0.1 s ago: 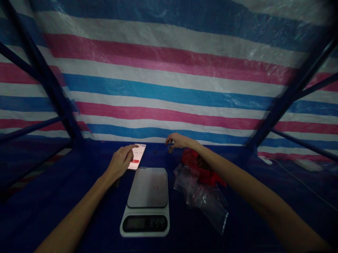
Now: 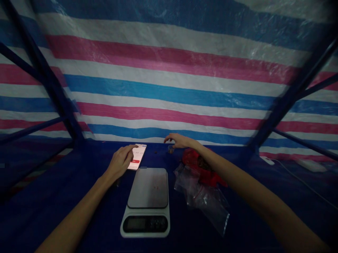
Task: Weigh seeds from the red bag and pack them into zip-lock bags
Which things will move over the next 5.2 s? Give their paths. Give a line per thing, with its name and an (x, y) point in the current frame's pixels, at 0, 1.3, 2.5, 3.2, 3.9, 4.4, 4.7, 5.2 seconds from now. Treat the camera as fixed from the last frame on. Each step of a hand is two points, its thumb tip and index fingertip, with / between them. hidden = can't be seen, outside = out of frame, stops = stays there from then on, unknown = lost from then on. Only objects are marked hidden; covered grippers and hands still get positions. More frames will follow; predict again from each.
left hand: (132, 151)/(137, 148) (133, 153)/(139, 150) (131, 152)/(137, 150) (127, 152)/(134, 149) (134, 154)/(138, 152) (135, 155)/(139, 153) (137, 157)/(141, 156) (139, 157)/(142, 157)
right hand: (172, 149)/(165, 143) (178, 157)/(177, 154) (185, 163)/(186, 163) (173, 157)/(172, 157) (203, 163)/(199, 162) (191, 158)/(187, 158) (176, 158)/(171, 159) (195, 155)/(190, 157)

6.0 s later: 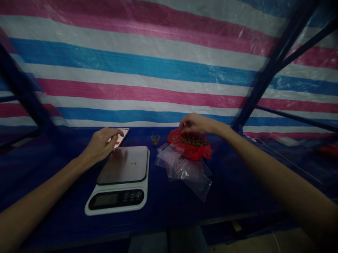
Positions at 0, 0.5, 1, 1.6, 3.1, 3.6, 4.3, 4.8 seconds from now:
left hand: (117, 135)/(123, 137) (116, 137)/(122, 138) (120, 138)/(125, 140) (113, 133)/(119, 136) (108, 131)/(116, 134) stops
right hand: (183, 133)/(180, 133) (155, 136)/(150, 136) (194, 142)/(190, 142) (159, 134)/(155, 134) (170, 136)/(166, 139) (156, 134)/(153, 134) (171, 144)/(169, 144) (175, 145)/(173, 144)

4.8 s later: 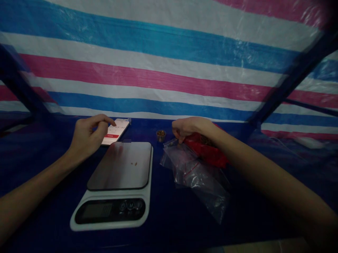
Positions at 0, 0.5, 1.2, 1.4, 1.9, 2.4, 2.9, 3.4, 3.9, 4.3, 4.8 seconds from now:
small clear zip-lock bag: (172, 149) (170, 152) (172, 137) (170, 134) (174, 131) (132, 130) (123, 141) (129, 146) (126, 130) (126, 124) (181, 122)
left hand: (105, 124)/(114, 127) (105, 124)/(113, 127) (104, 124)/(112, 127) (104, 124)/(112, 126) (105, 123)/(114, 128) (128, 129)/(133, 122) (130, 130)/(128, 141) (130, 137)/(128, 147) (123, 126)/(126, 129) (119, 115)/(129, 118) (148, 118)/(155, 109)
right hand: (184, 143)/(181, 141) (175, 146)/(175, 143) (180, 128)/(182, 127) (180, 125)/(180, 125) (182, 123)/(182, 121) (143, 125)/(148, 119) (133, 129)/(131, 129) (133, 137)/(127, 132) (159, 123)/(159, 123) (159, 124)/(153, 118) (187, 114)/(185, 104)

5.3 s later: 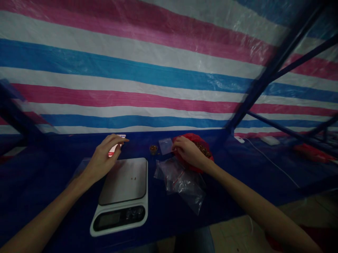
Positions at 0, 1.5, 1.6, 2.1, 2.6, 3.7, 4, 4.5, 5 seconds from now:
small clear zip-lock bag: (166, 146) (159, 150) stops
left hand: (121, 145)/(129, 142) (131, 163)/(138, 164) (130, 162)/(136, 164) (128, 159)/(134, 161) (127, 159)/(133, 162) (123, 160)/(126, 167) (122, 159)/(126, 166) (117, 154)/(121, 161) (118, 155)/(121, 162)
right hand: (178, 147)/(172, 151) (169, 158)/(166, 162) (171, 159)/(167, 161) (193, 145)/(189, 145) (175, 170)/(165, 162) (168, 157)/(167, 157) (190, 145)/(190, 145) (172, 147)/(169, 146) (168, 146)/(165, 146)

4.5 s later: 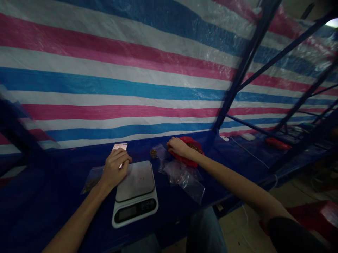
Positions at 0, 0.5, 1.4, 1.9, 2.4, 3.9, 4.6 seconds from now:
left hand: (128, 157)/(131, 163) (128, 158)/(132, 164) (121, 149)/(124, 137) (213, 240)/(221, 231) outside (119, 157)/(122, 160) (121, 158)/(123, 160)
right hand: (170, 149)/(168, 148) (167, 148)/(164, 149) (189, 146)/(183, 137) unknown

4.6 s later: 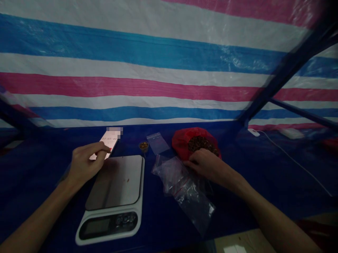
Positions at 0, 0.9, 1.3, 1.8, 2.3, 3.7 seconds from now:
right hand: (183, 161)/(194, 171) (184, 165)/(181, 162) (189, 160)/(182, 162) (182, 167)/(177, 159) (180, 160)/(180, 161) (180, 169)/(177, 166)

